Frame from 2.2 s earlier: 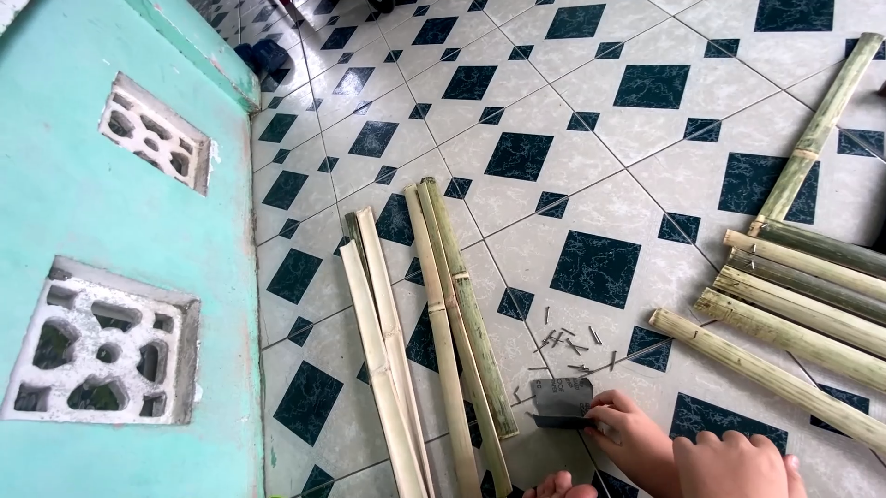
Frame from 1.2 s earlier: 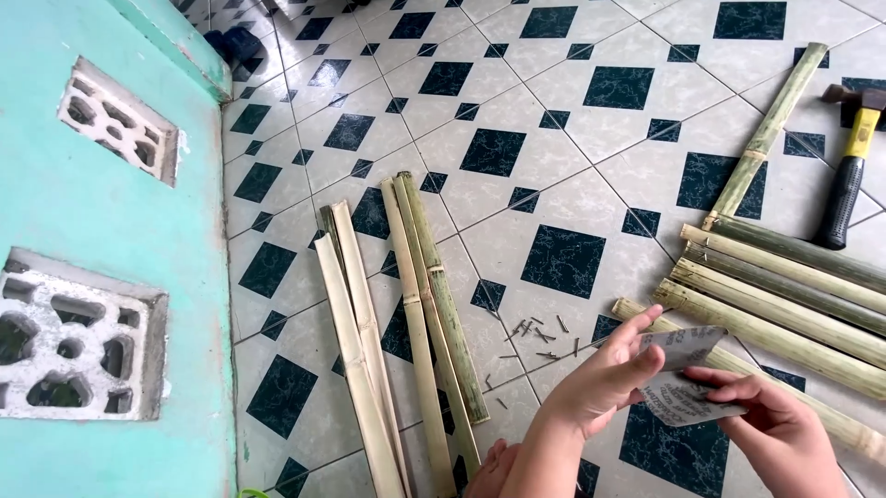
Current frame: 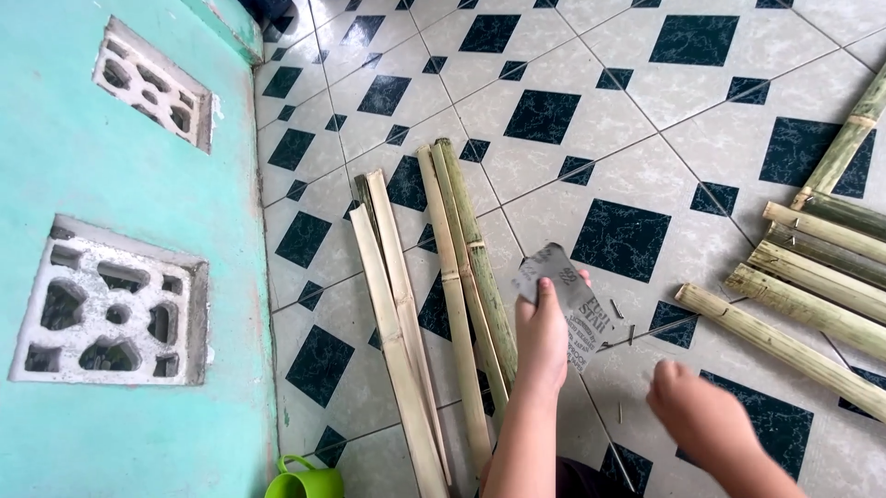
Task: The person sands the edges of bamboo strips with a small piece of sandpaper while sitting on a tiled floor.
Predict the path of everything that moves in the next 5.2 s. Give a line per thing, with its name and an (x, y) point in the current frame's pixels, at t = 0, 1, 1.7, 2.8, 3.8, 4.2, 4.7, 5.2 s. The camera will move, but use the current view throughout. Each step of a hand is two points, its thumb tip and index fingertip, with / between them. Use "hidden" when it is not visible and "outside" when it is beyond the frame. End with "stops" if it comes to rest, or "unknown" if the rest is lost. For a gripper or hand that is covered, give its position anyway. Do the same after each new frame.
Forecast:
grey sandpaper piece: (568, 304) (585, 308) (580, 280) (648, 326) (588, 274) stops
left hand: (544, 278)/(561, 270) (562, 278)/(588, 274) (557, 266)/(569, 267) (631, 306)/(650, 305) (595, 278)/(585, 264) (595, 279)/(583, 264) (593, 280)/(580, 268) (594, 280)/(577, 269)
right hand: (658, 390)/(664, 388) (655, 307)/(654, 301) (674, 349)/(661, 335) (668, 332)/(657, 323) (651, 357)/(619, 320) (642, 350)/(620, 318) (628, 355)/(609, 330) (632, 350)/(613, 335)

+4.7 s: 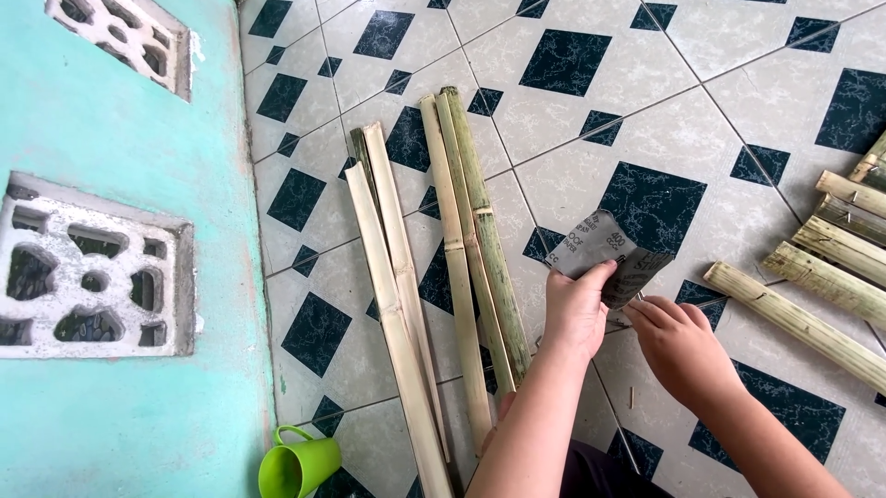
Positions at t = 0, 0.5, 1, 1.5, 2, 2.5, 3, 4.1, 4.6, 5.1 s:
grey sandpaper piece: (611, 257) (612, 258) (613, 260) (619, 265) (650, 290) (655, 297) (631, 261) (659, 274) (666, 288) (664, 289)
left hand: (615, 260)/(600, 245) (615, 260)/(596, 246) (616, 264)/(600, 247) (620, 268)/(609, 250) (631, 282)/(634, 274) (639, 279)/(643, 273) (614, 248)/(616, 237) (649, 278)/(650, 256) (642, 276)/(657, 267) (652, 279)/(659, 266)
right hand: (643, 340)/(625, 312) (648, 335)/(628, 317) (649, 332)/(643, 322) (692, 295)/(702, 292) (698, 298)/(683, 289) (680, 311)/(663, 307) (640, 317)/(642, 307) (749, 270)/(746, 275) (700, 294)/(684, 277) (699, 291)/(681, 277)

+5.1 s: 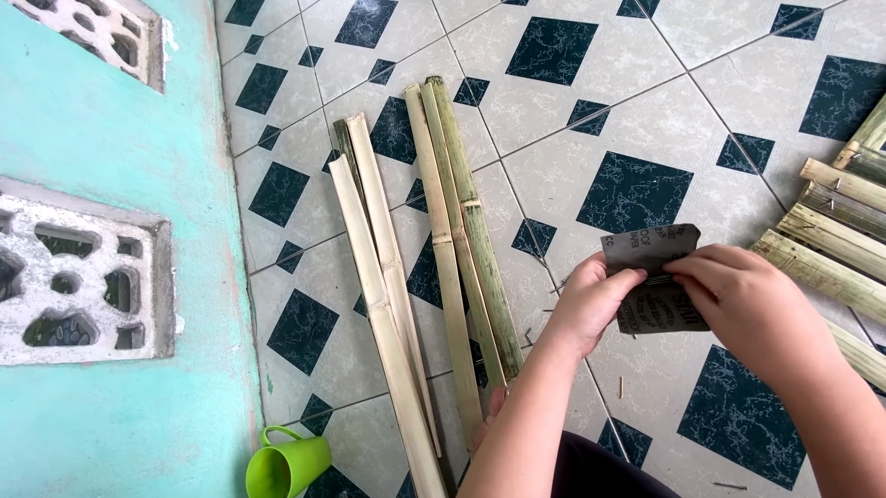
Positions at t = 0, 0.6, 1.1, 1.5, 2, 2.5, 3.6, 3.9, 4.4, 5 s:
grey sandpaper piece: (655, 279) (617, 255) (614, 254) (568, 245) (558, 241) (551, 241) (571, 242) (631, 263) (728, 344) (732, 360)
left hand: (643, 270)/(650, 257) (628, 255)/(620, 235) (627, 249)/(606, 236) (576, 239)/(557, 234) (564, 235)/(543, 231) (560, 234)/(539, 230) (574, 244)/(556, 236) (633, 266)/(622, 251) (719, 349)/(720, 320) (714, 354)/(728, 330)
right hand: (689, 281)/(672, 267) (630, 307)/(640, 305) (637, 309)/(646, 304) (610, 301)/(603, 294) (644, 314)/(637, 308) (641, 312)/(640, 294) (700, 309)/(682, 300) (726, 329)/(723, 326) (785, 381)/(765, 361) (772, 377)/(752, 363)

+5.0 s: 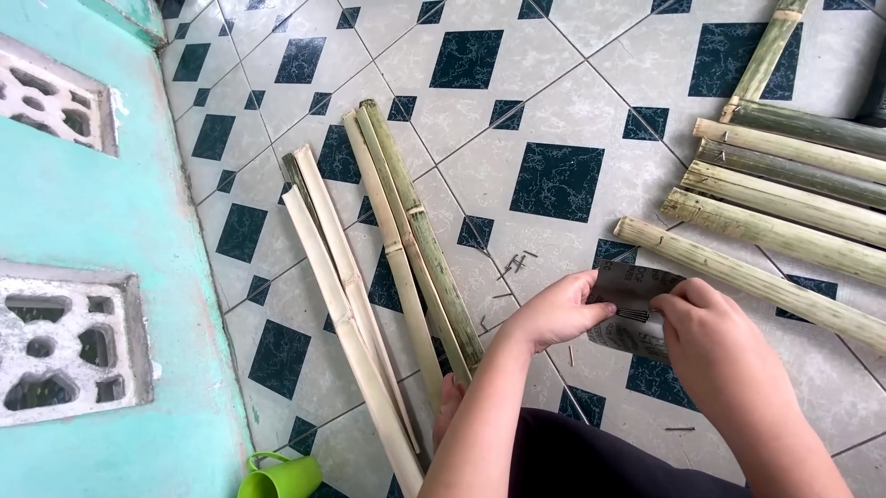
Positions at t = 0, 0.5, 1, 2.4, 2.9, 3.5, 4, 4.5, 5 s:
grey sandpaper piece: (635, 310) (634, 302) (631, 297) (609, 276) (560, 243) (565, 242) (564, 241) (571, 245) (611, 270)
left hand: (616, 307)/(631, 284) (621, 311)/(637, 288) (621, 301)/(626, 282) (590, 274)/(594, 268) (547, 251)/(545, 252) (549, 255)/(547, 254) (549, 257)/(547, 255) (557, 256)/(558, 254) (592, 267)/(597, 259)
right hand: (668, 318)/(654, 310) (636, 315)/(617, 307) (664, 301)/(649, 282) (649, 300)/(643, 291) (596, 340)/(576, 316) (627, 348)/(612, 329) (611, 345)/(598, 327) (630, 311)/(621, 298) (655, 282)/(651, 279)

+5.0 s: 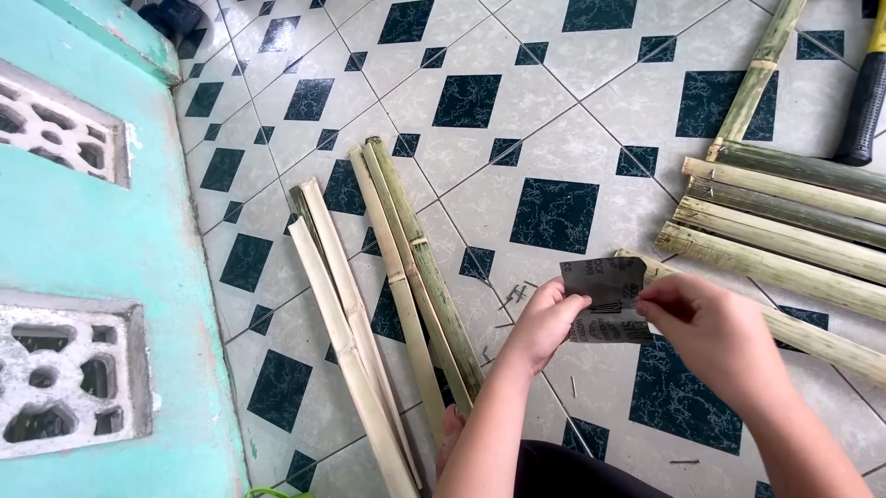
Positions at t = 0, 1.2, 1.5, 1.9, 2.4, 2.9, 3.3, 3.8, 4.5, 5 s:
grey sandpaper piece: (605, 299) (564, 274) (568, 277) (569, 279) (601, 307) (594, 293) (562, 280) (575, 286) (637, 353) (653, 359)
small metal nail: (684, 462) (684, 462) (684, 462) (684, 462) (684, 462) (684, 462) hidden hidden (691, 350) hidden
left hand: (587, 296)/(592, 288) (546, 289)/(550, 281) (549, 282)/(550, 285) (549, 283)/(553, 282) (581, 299)/(591, 290) (571, 291)/(578, 288) (543, 289)/(546, 286) (555, 292)/(559, 290) (625, 342)/(633, 329) (639, 354)/(633, 339)
right hand: (647, 310)/(642, 308) (624, 350)/(618, 338) (631, 337)/(634, 330) (633, 340)/(641, 342) (623, 325)/(623, 321) (680, 389)/(672, 397) (712, 463)/(677, 459) (677, 427)/(678, 428) (708, 354)/(697, 355) (690, 363)/(677, 370)

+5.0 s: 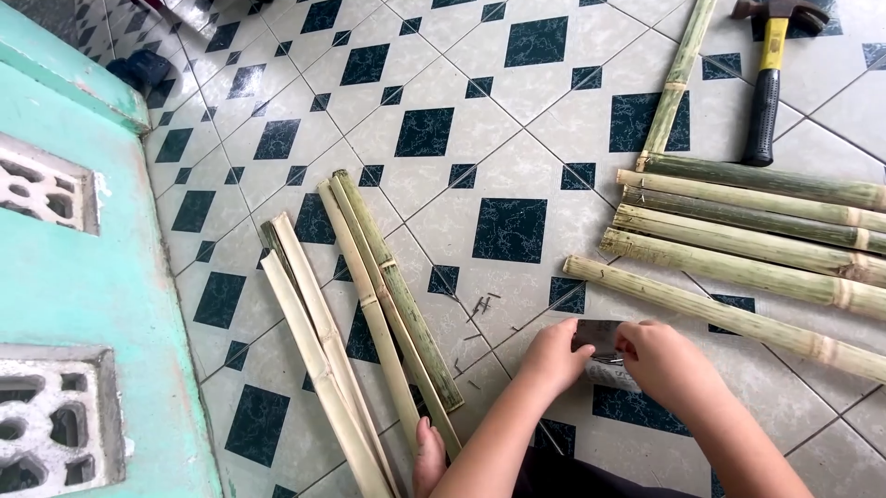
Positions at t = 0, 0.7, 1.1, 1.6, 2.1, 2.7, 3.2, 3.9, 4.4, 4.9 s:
grey sandpaper piece: (604, 353) (611, 339) (608, 333) (594, 358) (590, 367) (589, 367) (589, 363) stops
small metal nail: hidden hidden hidden hidden (552, 301) (581, 330) (589, 318) (587, 324) (592, 331) hidden
left hand: (591, 349)/(585, 336) (516, 300)/(515, 308) (485, 305)/(472, 299) (478, 308)/(473, 312) (549, 317)/(550, 317) (578, 330)/(576, 322) (577, 309)/(577, 301) (579, 313)/(579, 304) (556, 302)/(558, 294) (444, 288)/(449, 287)
right hand: (634, 352)/(625, 361) (631, 353)/(612, 353) (634, 356)/(617, 361) (610, 373)/(618, 380) (596, 330)/(593, 333) (595, 335)/(600, 339) (606, 327)/(606, 337) (597, 333)/(593, 341) (608, 334)/(605, 338) (623, 350)/(627, 363)

